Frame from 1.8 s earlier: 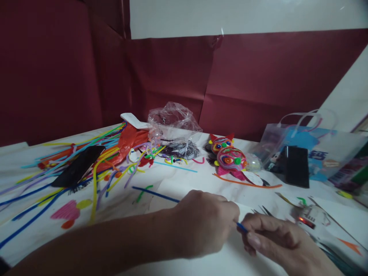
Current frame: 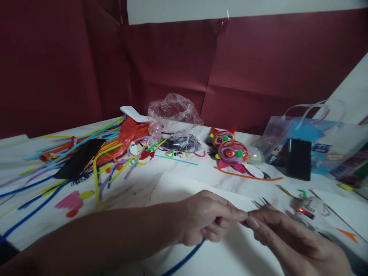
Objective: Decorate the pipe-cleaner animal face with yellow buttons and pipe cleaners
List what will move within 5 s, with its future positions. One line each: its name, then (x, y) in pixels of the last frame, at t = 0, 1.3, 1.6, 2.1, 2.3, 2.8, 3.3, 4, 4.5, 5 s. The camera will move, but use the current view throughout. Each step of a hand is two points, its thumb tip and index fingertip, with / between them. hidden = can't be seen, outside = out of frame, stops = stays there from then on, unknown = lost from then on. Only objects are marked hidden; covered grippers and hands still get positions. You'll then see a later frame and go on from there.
dark blue pipe cleaner: (195, 250) (189, 241) (188, 236) (175, 246) (176, 245) (163, 250) (179, 242) (158, 254) (178, 240) (198, 252)
left hand: (258, 217)/(238, 221) (252, 214)/(231, 213) (236, 201)/(229, 205) (238, 214)/(234, 217) (233, 213)/(230, 215) (229, 225)/(227, 230) (240, 221)/(234, 223) (223, 222)/(226, 232) (242, 223)/(232, 224) (253, 214)/(232, 219)
right hand: (252, 219)/(247, 222) (256, 221)/(253, 209) (263, 219)/(256, 233) (238, 210)/(239, 235) (236, 214)/(239, 237) (236, 227)/(238, 241) (243, 223)/(244, 233) (235, 228)/(234, 235) (244, 227)/(242, 235) (244, 220)/(244, 225)

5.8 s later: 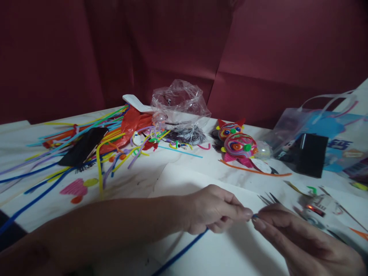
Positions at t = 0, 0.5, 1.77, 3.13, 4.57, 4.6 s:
dark blue pipe cleaner: (197, 239) (201, 236) (205, 246) (211, 251) (206, 245) (205, 242)
left hand: (269, 217)/(244, 217) (244, 200)/(232, 202) (260, 219)/(244, 218) (268, 216)/(249, 220) (249, 209)/(237, 210) (248, 208)/(234, 208)
right hand: (252, 217)/(253, 227) (266, 208)/(257, 210) (256, 222)/(252, 223) (263, 221)/(261, 224) (257, 216)/(250, 214) (259, 213)/(252, 212)

